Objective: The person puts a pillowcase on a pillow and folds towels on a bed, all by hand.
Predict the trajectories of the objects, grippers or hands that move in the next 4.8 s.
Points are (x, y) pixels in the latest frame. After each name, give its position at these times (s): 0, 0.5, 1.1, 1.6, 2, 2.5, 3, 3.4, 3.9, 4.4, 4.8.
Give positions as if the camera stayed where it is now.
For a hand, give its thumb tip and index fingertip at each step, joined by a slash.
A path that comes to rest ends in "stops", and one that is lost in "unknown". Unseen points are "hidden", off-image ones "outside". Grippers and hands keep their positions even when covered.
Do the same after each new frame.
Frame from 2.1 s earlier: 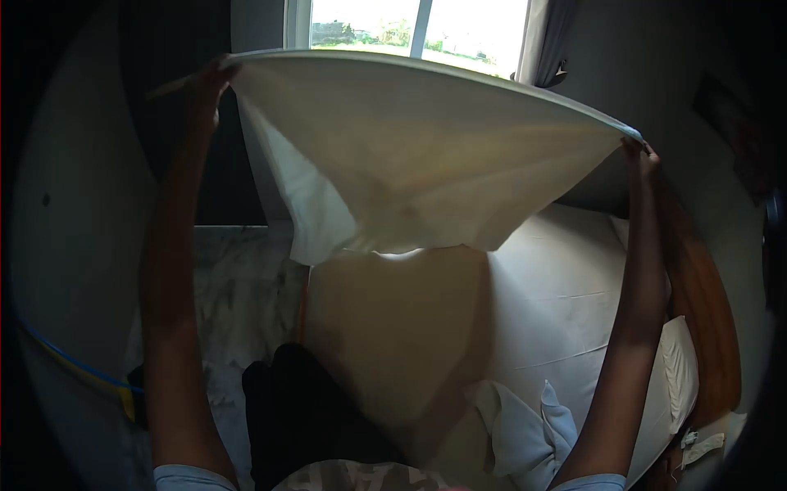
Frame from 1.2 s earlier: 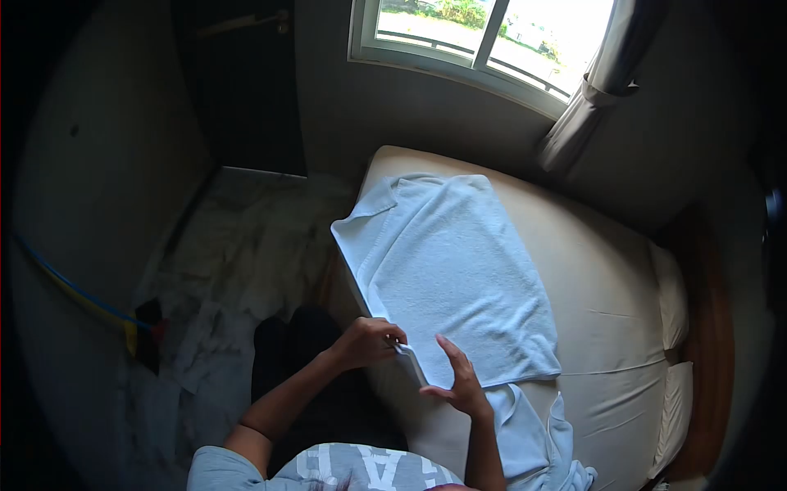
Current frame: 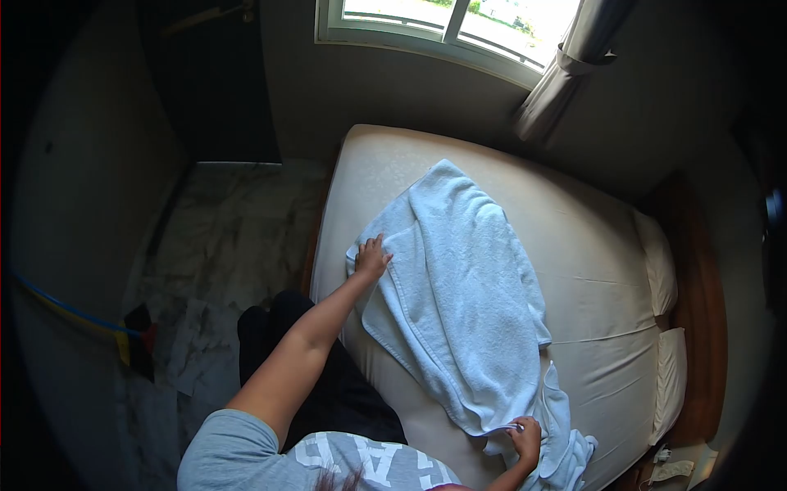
white bath towel: (457, 295) (452, 292) (447, 285) (448, 283) (496, 241) (466, 228) (536, 135) (448, 233) (447, 290) (440, 267) (439, 240)
left hand: (390, 253)/(381, 240) (340, 269)/(338, 270) (345, 284)/(331, 280) (334, 269)/(330, 273) (191, 126)/(217, 112) (276, 60)/(285, 61) (263, 9)/(277, 10) (279, 244)/(282, 247) (230, 312)/(230, 319) (320, 183)/(318, 187) (370, 199)/(347, 171)
right hand: (507, 433)/(511, 425) (509, 406)/(511, 402) (500, 380)/(501, 375) (541, 387)/(541, 379) (670, 394)/(676, 386) (650, 214)/(646, 210) (708, 245)/(711, 236) (560, 352)/(558, 349) (595, 421)/(597, 422) (580, 281)/(581, 279) (525, 245)/(540, 225)

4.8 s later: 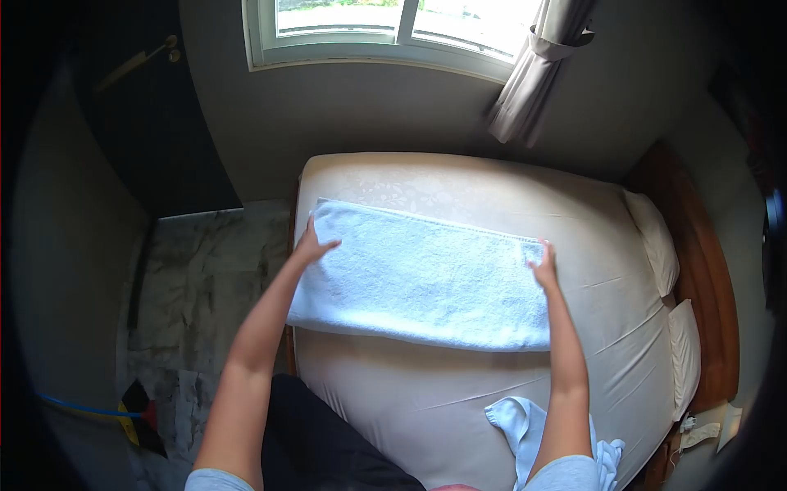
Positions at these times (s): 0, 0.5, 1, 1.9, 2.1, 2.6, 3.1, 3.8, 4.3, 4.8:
white bath towel: (427, 277) (436, 282) (440, 350) (470, 261) (431, 270) (435, 279) (442, 320) (437, 290) stops
left hand: (338, 242)/(305, 211) (306, 305)/(290, 304) (330, 451)/(318, 432) (358, 307)/(354, 302) (358, 307)/(337, 294) (360, 337)/(346, 323) (367, 405)/(347, 395) (411, 219)/(391, 189) (433, 238)/(439, 223) (405, 259)/(400, 238)
right hand: (526, 263)/(540, 238) (544, 326)/(558, 341) (575, 325)/(574, 328) (583, 142)/(593, 147) (519, 185)/(541, 170) (469, 370)/(489, 359) (484, 440)/(493, 415) (428, 337)/(430, 317) stops

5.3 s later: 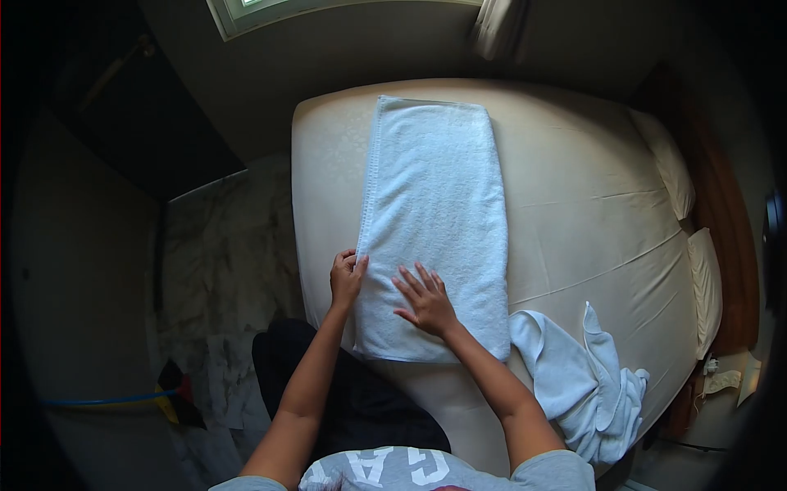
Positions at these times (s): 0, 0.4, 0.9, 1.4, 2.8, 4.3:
left hand: (365, 256)/(364, 260) (376, 305)/(362, 304) (371, 332)/(353, 320) (412, 352)/(425, 340) (411, 329)/(428, 320) (413, 300)/(421, 282)
right hand: (394, 312)/(396, 280) (459, 329)/(485, 306) (497, 332)/(511, 320) (496, 350)/(488, 340) (499, 304)/(501, 300) (478, 259)/(482, 270)

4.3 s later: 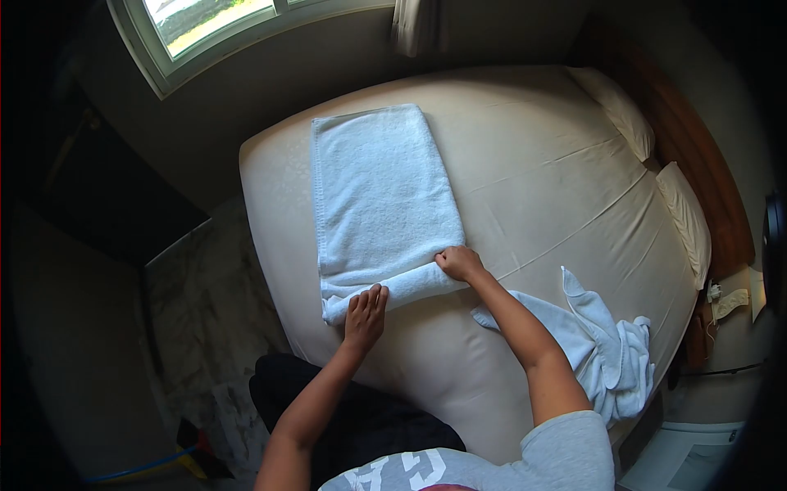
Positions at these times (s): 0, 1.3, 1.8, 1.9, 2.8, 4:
white bath towel: (386, 223) (366, 206) (364, 201) (366, 203) (357, 210) (353, 188)
left hand: (381, 308)/(383, 289) (367, 284)/(356, 249) (365, 279)/(356, 245) (363, 278)/(357, 245) (363, 297)/(362, 240) (354, 222)/(354, 198)
right hand: (436, 253)/(444, 263) (418, 256)/(423, 249) (406, 280)/(410, 253) (411, 278)/(411, 245) (409, 267)/(405, 251) (380, 232)/(372, 203)

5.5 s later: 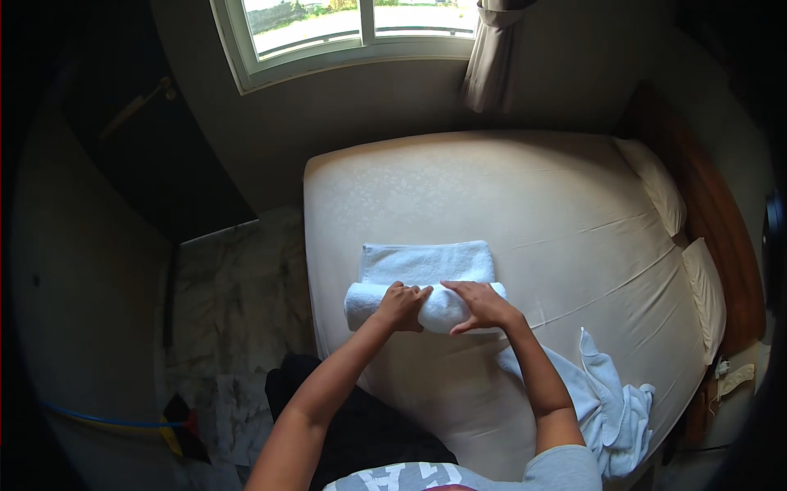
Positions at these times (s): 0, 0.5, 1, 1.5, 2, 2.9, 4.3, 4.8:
white bath towel: (427, 295) (430, 326) (425, 306) (430, 304) (431, 330) (613, 286) (618, 300) (618, 300)
left hand: (417, 328)/(428, 289) (425, 355)/(433, 307) (429, 331)/(425, 280) (428, 323)/(430, 278) (404, 335)/(397, 309) (427, 368)/(423, 330) (427, 369)/(423, 331) (445, 374)/(447, 334)
right hand: (452, 333)/(444, 282) (440, 358)/(442, 317) (436, 301)/(436, 272) (450, 300)/(448, 299) (458, 336)/(445, 332) (619, 298)/(605, 289) (625, 341)/(647, 334) (565, 394)/(578, 386)

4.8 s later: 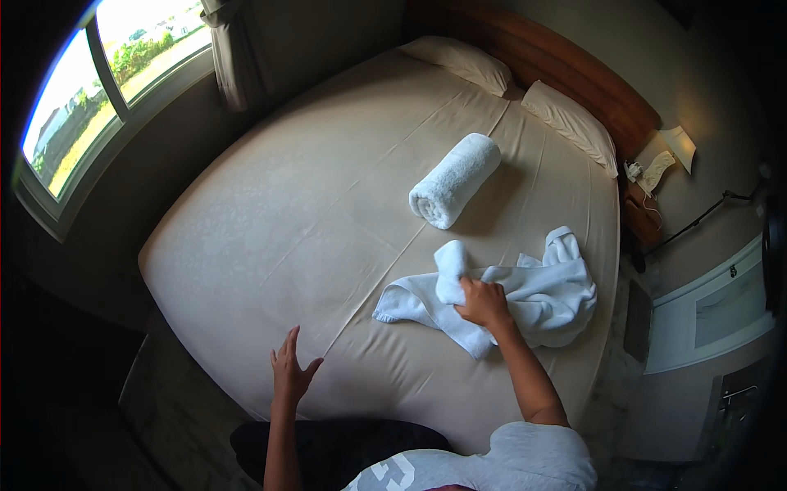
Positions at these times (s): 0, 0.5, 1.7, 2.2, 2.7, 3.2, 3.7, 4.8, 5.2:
white bath towel: (504, 300) (359, 333) (338, 355) (304, 366) (290, 402) (128, 361) (89, 389) (198, 404) (200, 390)
left hand: (323, 364)/(296, 328) (173, 351)/(157, 339) (295, 416)/(294, 416) (333, 371)/(323, 334) (224, 463)/(214, 452) unknown
right hand: (457, 304)/(466, 288) (280, 392)/(246, 333) (411, 274)/(421, 251) (324, 380)/(328, 370) (383, 408)/(375, 394) (146, 118)/(156, 109) (298, 60)/(289, 48) (274, 407)/(267, 424) (236, 398)/(236, 390)

